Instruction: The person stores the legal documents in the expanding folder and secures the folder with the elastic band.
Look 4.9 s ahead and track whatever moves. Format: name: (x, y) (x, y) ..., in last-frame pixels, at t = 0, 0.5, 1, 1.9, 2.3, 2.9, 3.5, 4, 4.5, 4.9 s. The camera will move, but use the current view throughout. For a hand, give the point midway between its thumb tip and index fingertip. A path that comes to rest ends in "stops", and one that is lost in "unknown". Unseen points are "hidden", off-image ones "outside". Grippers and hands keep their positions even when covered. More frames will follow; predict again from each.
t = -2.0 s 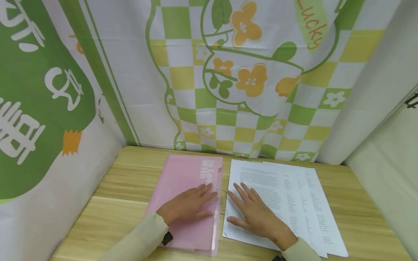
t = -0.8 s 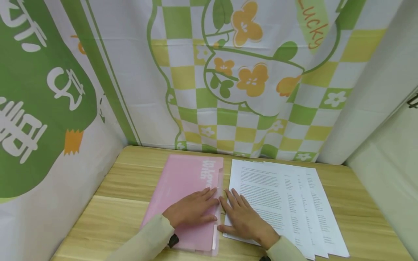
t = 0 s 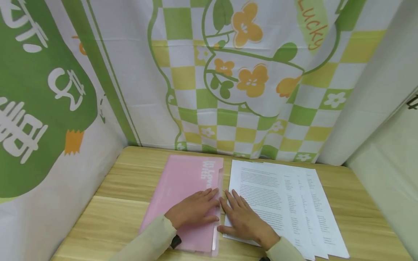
left hand: (222, 210) (221, 216) (219, 228) (213, 229) (209, 217) (203, 212) (195, 205) (192, 202) stops

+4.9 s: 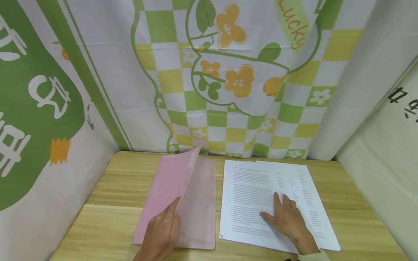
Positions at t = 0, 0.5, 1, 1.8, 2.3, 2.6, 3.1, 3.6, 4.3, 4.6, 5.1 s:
white printed document: (251, 200) (255, 201) (258, 201) (260, 198) (250, 197) (244, 200) (240, 200) (235, 197) (229, 191) (225, 194) (222, 196)
right hand: (270, 201) (276, 197) (281, 194) (284, 191) (275, 189) (268, 191) (263, 189) (259, 186) (253, 185) (248, 187) (245, 190)

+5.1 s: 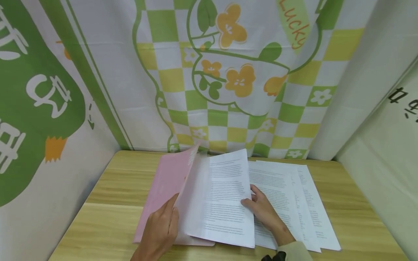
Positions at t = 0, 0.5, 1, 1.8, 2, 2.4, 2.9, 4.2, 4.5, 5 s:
white printed document: (222, 196) (223, 195) (221, 193) (224, 195) (221, 195) (216, 195) (214, 193) (201, 197) (199, 199) (197, 199)
right hand: (245, 189) (245, 188) (243, 187) (244, 187) (241, 187) (238, 184) (242, 184) (222, 186) (217, 189) (212, 190)

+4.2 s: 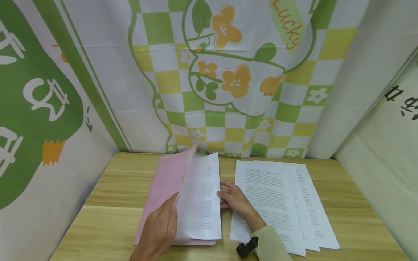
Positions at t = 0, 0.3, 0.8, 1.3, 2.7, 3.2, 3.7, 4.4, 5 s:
white printed document: (263, 203) (263, 203) (263, 203) (263, 203) (263, 203) (263, 203) (271, 209) (271, 208) (267, 208)
left hand: (179, 199) (181, 200) (181, 200) (181, 200) (188, 213) (184, 212) (183, 212) (177, 210) (175, 209)
right hand: (220, 186) (216, 190) (211, 191) (209, 191) (253, 197) (282, 196) (288, 201) (292, 200) (293, 197)

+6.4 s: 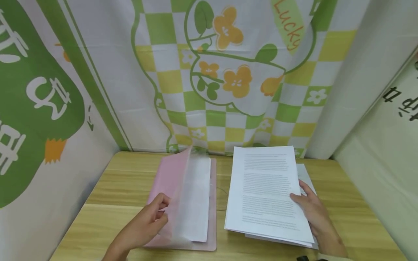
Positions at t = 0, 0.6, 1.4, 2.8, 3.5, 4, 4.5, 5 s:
white printed document: (266, 191) (247, 196) (236, 196) (232, 196) (227, 196) (224, 196) (226, 194) (222, 195)
right hand: (293, 184) (273, 185) (259, 183) (253, 185) unknown

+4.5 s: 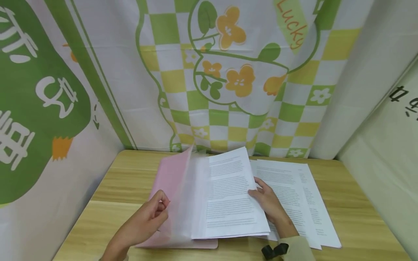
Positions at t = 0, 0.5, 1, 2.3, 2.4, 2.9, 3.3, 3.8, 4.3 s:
white printed document: (228, 193) (224, 194) (224, 194) (211, 195) (209, 195) (204, 195) (200, 196) stops
right hand: (251, 182) (248, 183) (248, 183) (237, 186) (235, 185) (226, 184) (221, 186) (217, 187) (212, 188)

